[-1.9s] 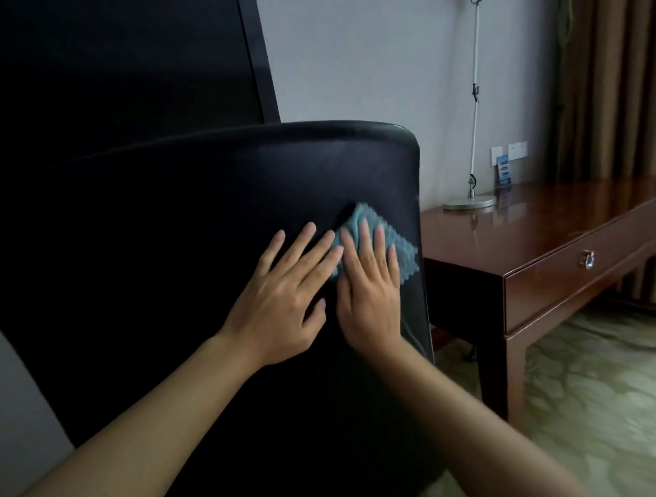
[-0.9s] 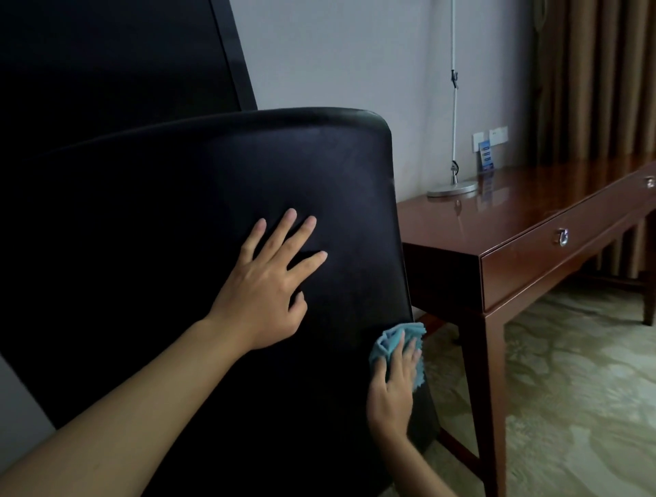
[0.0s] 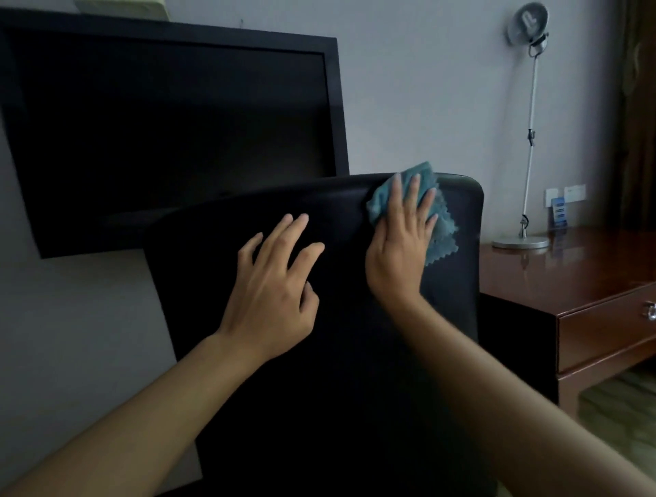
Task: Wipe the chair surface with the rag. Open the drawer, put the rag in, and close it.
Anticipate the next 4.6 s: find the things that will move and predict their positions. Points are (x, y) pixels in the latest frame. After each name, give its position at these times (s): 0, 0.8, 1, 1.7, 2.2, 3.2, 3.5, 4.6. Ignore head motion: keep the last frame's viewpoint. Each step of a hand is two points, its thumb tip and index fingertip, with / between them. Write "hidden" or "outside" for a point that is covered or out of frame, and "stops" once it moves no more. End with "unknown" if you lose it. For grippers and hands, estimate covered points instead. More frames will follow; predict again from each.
blue rag: (416, 212) (335, 346) (338, 380) (404, 414) (388, 436) (345, 392) (374, 237) outside
left hand: (304, 288)/(313, 247) (280, 375)/(293, 324) (291, 433)/(311, 380) (328, 419)/(348, 385) (352, 469)/(355, 434) (343, 353)/(346, 331) (354, 215)/(367, 206) outside
right hand: (387, 222)/(398, 177) (312, 378)/(298, 349) (322, 416)/(305, 387) (386, 436)/(391, 400) (370, 445)/(380, 410) (363, 370)/(350, 362) (381, 251)/(373, 207) outside

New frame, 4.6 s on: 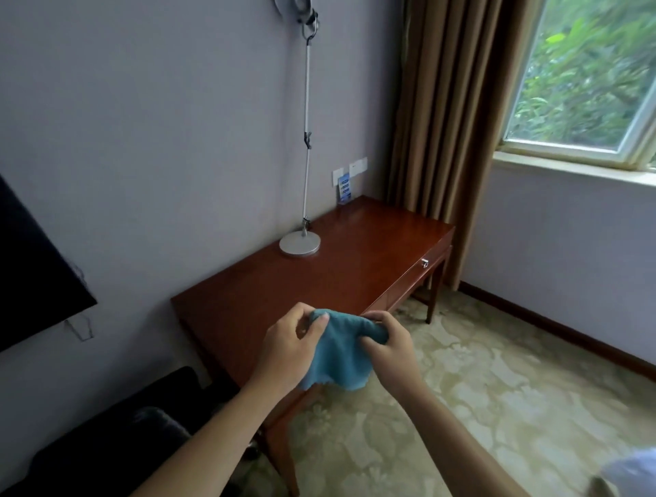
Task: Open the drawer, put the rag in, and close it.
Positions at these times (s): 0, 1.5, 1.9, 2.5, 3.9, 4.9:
blue rag: (341, 348) (337, 338) (345, 354) (351, 360) (378, 378) (359, 366)
wooden desk drawer with metal handle: (420, 266) (420, 266) (345, 280) (352, 306) (377, 366) (377, 366)
left hand: (324, 316)/(319, 329) (332, 354)/(330, 333) (338, 364)/(336, 350) (347, 371)/(343, 357) (367, 368)/(363, 362) (348, 389)/(348, 396)
right hand: (364, 343)/(356, 322) (355, 351)/(348, 348) (343, 350)/(355, 354) (368, 355)/(376, 359) (384, 371)/(383, 377) (382, 354)/(386, 360)

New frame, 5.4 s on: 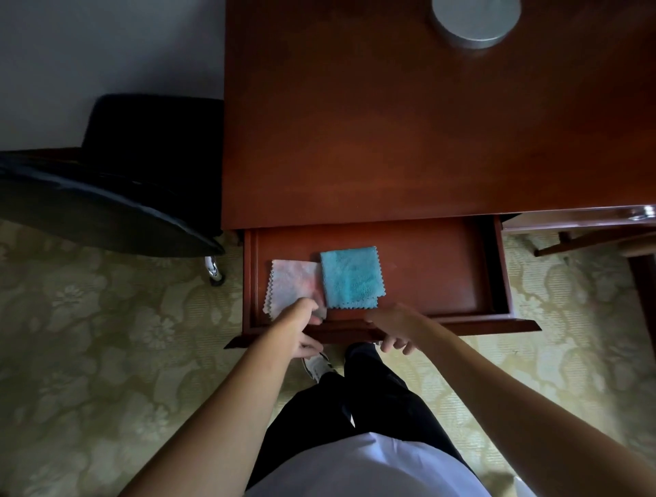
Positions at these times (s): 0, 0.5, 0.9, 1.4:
wooden desk drawer with metal handle: (381, 287) (377, 266) (377, 238) (378, 226)
left hand: (316, 309)/(322, 324) (307, 282)/(307, 289) (308, 229)/(311, 243) (299, 209)/(312, 212)
right hand: (364, 316)/(372, 326) (371, 278)/(369, 294) (373, 224)/(366, 247) (373, 193)/(356, 210)

